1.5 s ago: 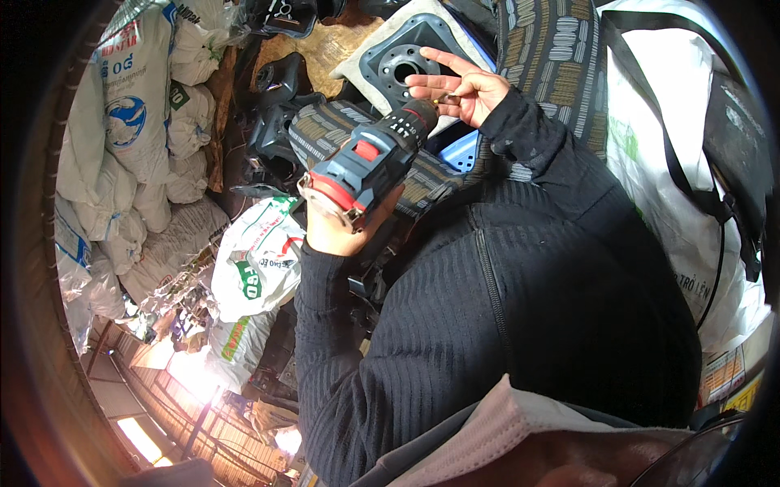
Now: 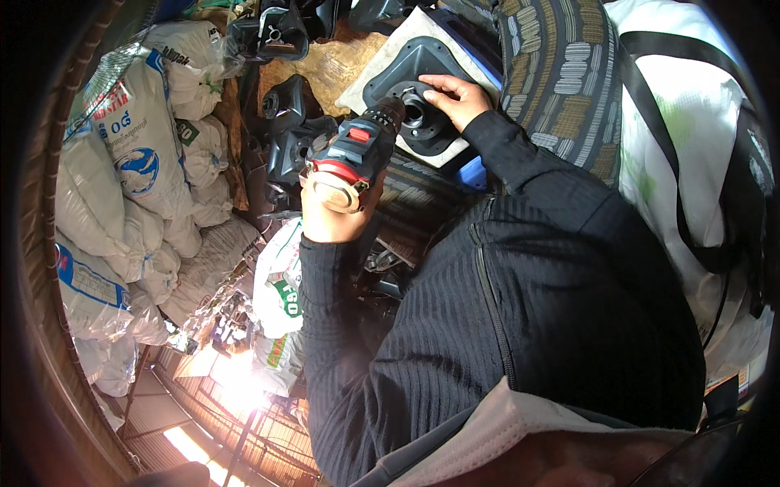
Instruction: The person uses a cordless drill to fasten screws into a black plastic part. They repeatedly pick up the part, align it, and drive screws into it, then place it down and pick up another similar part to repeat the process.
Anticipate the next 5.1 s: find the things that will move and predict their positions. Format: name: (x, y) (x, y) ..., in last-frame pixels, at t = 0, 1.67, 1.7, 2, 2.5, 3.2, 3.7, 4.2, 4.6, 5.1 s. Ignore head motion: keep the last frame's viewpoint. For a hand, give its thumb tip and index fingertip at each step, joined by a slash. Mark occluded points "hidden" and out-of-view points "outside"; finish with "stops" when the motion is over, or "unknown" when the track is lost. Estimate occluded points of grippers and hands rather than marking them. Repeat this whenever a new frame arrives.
blue and red cordless drill: (357, 152) (466, 9) (472, 10) (503, 19) (483, 19) (347, 217) (391, 242) (402, 246) (410, 239) (393, 186)
black plastic speaker horn: (420, 97) (416, 102) (419, 101) (433, 107) (419, 97) stops
left hand: (380, 178)/(364, 154) (433, 22)/(444, 9) (437, 20)/(448, 9) (466, 23)/(473, 16) (466, 21)/(471, 13) (331, 226)/(331, 181) (396, 269)/(379, 232) (400, 255)/(386, 226) (421, 250)/(393, 209) (402, 209)/(381, 174)
right hand: (426, 96)/(421, 80) (457, 108)/(459, 99) (458, 107)/(460, 99) (458, 99)/(459, 95) (456, 100)/(453, 88) (432, 109)/(411, 103) (442, 130)/(422, 137) (443, 131)/(429, 132) (451, 125)/(440, 123) (441, 88)/(432, 79)

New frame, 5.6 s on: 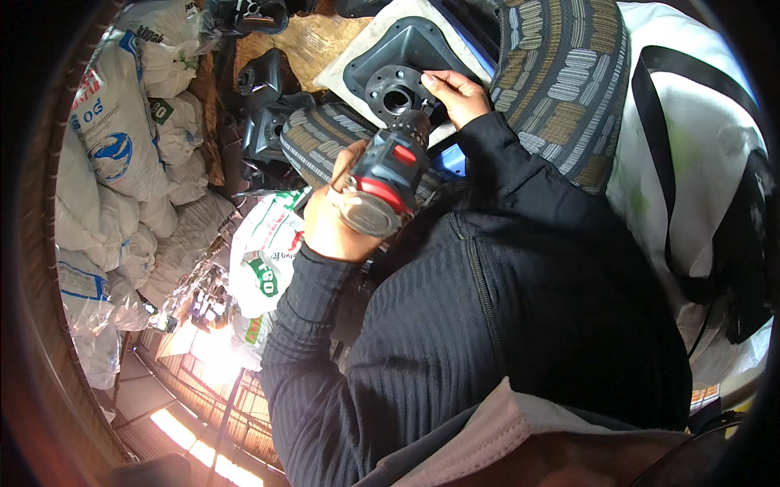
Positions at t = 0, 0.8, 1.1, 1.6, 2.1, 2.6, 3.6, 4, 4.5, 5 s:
blue and red cordless drill: (388, 173) (404, 208) (402, 224) (402, 224) (402, 224) (398, 216) (389, 198) (398, 234) (398, 228) (409, 225)
black plastic speaker horn: (403, 75) (421, 45) (313, 80) (264, 189) (265, 178) stops
black plastic speaker horn: hidden hidden hidden hidden (197, 48) (216, 22) (258, 42) (319, 44) (410, 77) (410, 77)
black pouch with strap: (743, 250) (743, 250) (743, 250) (743, 250) (743, 250) (743, 250) (743, 250) (743, 250) (743, 250) (754, 231)
left hand: (397, 206)/(372, 154) (401, 226)/(380, 182) (355, 229)/(311, 204) (273, 202)/(272, 200) (263, 124)/(256, 124) (235, 31)/(226, 30) (272, 41)/(267, 38) (312, 57)/(301, 54) (384, 220)/(377, 196) (426, 242)/(396, 221)
right hand: (424, 78)/(419, 78) (450, 39)/(449, 35) (346, 63)/(336, 57) (372, 138)/(364, 123) (383, 113)/(368, 100) (376, 164)/(372, 157) (374, 172)/(366, 163) (387, 217)/(383, 215) (366, 342)/(332, 327) (388, 435)/(355, 419)

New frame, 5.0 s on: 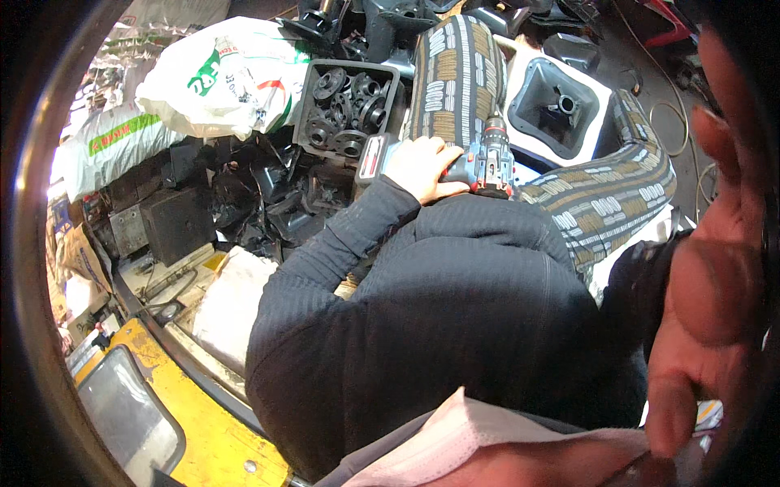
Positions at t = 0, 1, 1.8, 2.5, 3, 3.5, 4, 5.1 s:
blue and red cordless drill: (485, 164) (491, 157) (491, 157) (491, 157) (491, 157) (491, 157) (491, 157) (531, 104)
left hand: (464, 191)/(458, 153) (559, 85)/(555, 82) (553, 88)/(546, 79) (531, 70)/(532, 65) (517, 75)/(516, 70) (518, 83)/(516, 78) (505, 97)/(510, 92) (516, 129)/(526, 117)
right hand: (680, 268)/(670, 226) (688, 344)/(693, 340) (682, 323)/(686, 318) (704, 312)/(709, 303) (708, 313)/(713, 302) (713, 316)/(719, 303) (726, 291)/(735, 268) (589, 108)/(586, 100)

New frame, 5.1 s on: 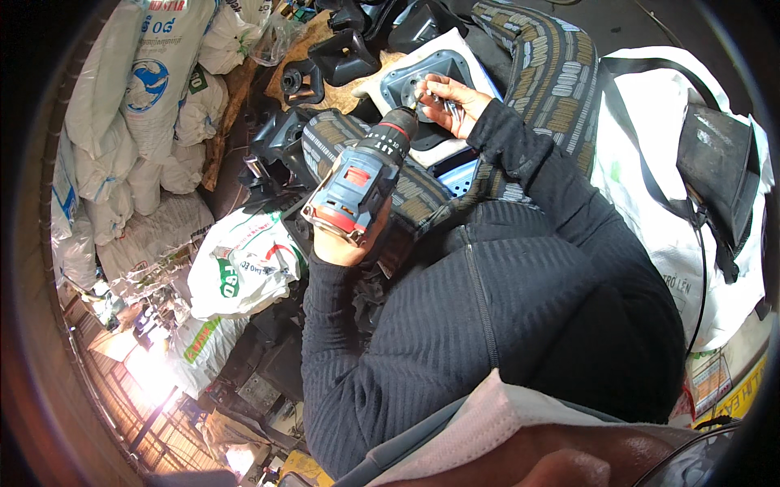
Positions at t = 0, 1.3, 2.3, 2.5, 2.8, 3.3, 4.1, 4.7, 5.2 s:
blue and red cordless drill: (362, 179) (352, 119) (344, 107) (349, 103) (357, 103) (362, 103) (395, 142) (398, 135) (423, 150)
round black flange with holes: (420, 94) (426, 108) (414, 103) (419, 106) (422, 110) (423, 106) (425, 95) stops
handful of silver screws: (452, 110) hidden hidden hidden hidden hidden (470, 103) stops
left hand: (380, 197)/(378, 180) (371, 149)/(360, 133) (362, 139)/(352, 121) (364, 134)/(351, 126) (362, 136)/(357, 116) (372, 135)/(357, 117) (411, 180)/(401, 155) (407, 165)/(400, 155) (420, 179)/(410, 119)
right hand: (436, 85)/(429, 81) (434, 93)/(445, 95) (411, 78)/(424, 83) (420, 83)/(436, 86) (424, 87)/(445, 91) (425, 86)/(440, 89) (458, 79)/(444, 74) stops

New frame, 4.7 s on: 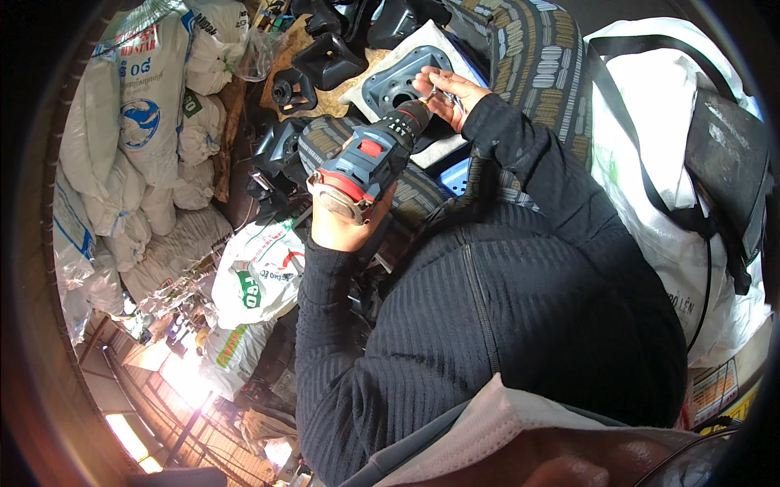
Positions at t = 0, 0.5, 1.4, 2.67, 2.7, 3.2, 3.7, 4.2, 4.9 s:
blue and red cordless drill: (368, 161) (396, 173) (344, 99) (341, 146) (345, 155) (368, 178) (396, 188) (346, 179) (354, 159)
handful of silver screws: (448, 100) (446, 101) hidden (461, 108) (461, 108) (449, 113) (445, 119) (451, 110) (459, 98)
left hand: (386, 186)/(378, 177) (402, 196)/(381, 139) (346, 135)/(348, 98) (366, 176)/(357, 150) (370, 187)/(360, 163) (389, 198)/(381, 180) (406, 210)/(385, 157) (357, 207)/(352, 186) (356, 187)/(354, 158)
right hand: (434, 76)/(423, 73) (434, 77)/(423, 78) (421, 99)/(425, 99) (447, 84)/(432, 83) (452, 83)/(433, 83) (435, 85)/(420, 86) (430, 92)/(413, 97) (442, 86)/(433, 85) (428, 92)/(428, 86)

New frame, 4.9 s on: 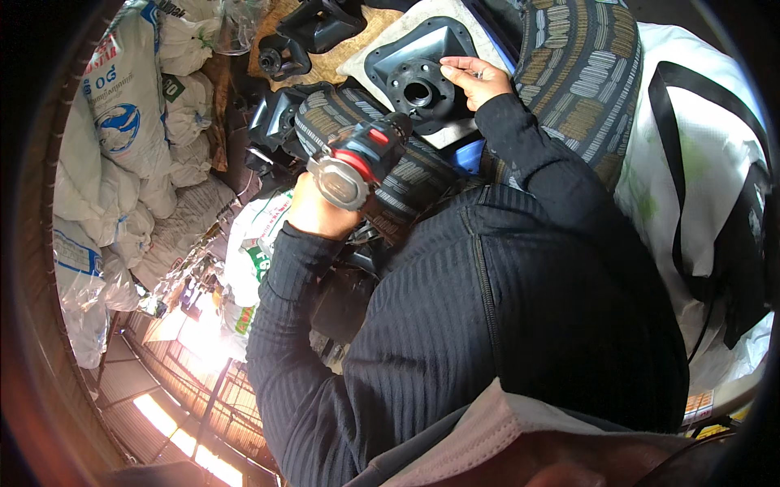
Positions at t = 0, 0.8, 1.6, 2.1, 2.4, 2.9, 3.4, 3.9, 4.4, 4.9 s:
blue and red cordless drill: (362, 157) (373, 167) (367, 193) (384, 206) (370, 190) (376, 188) (356, 205) (355, 214) (355, 191) (394, 156)
handful of silver screws: (478, 75) hidden (480, 95) (471, 101) (464, 104) (465, 112) (475, 124) hidden hidden hidden
left hand: (367, 188)/(362, 156) (377, 197)/(371, 153) (395, 213)/(394, 194) (414, 218)/(403, 202) (398, 211)/(391, 197) (399, 210)/(392, 196) (384, 229)/(375, 221) (373, 237)/(367, 226) (381, 225)/(370, 203) (401, 189)/(392, 163)
right hand: (442, 68)/(441, 59) (440, 68)/(437, 71) (465, 73)/(445, 62) (459, 70)/(431, 69) (452, 73)/(421, 78) (451, 71)/(419, 89) (439, 108)/(426, 103) (439, 128)/(428, 128) (471, 59)/(454, 49) (435, 61)/(439, 64)

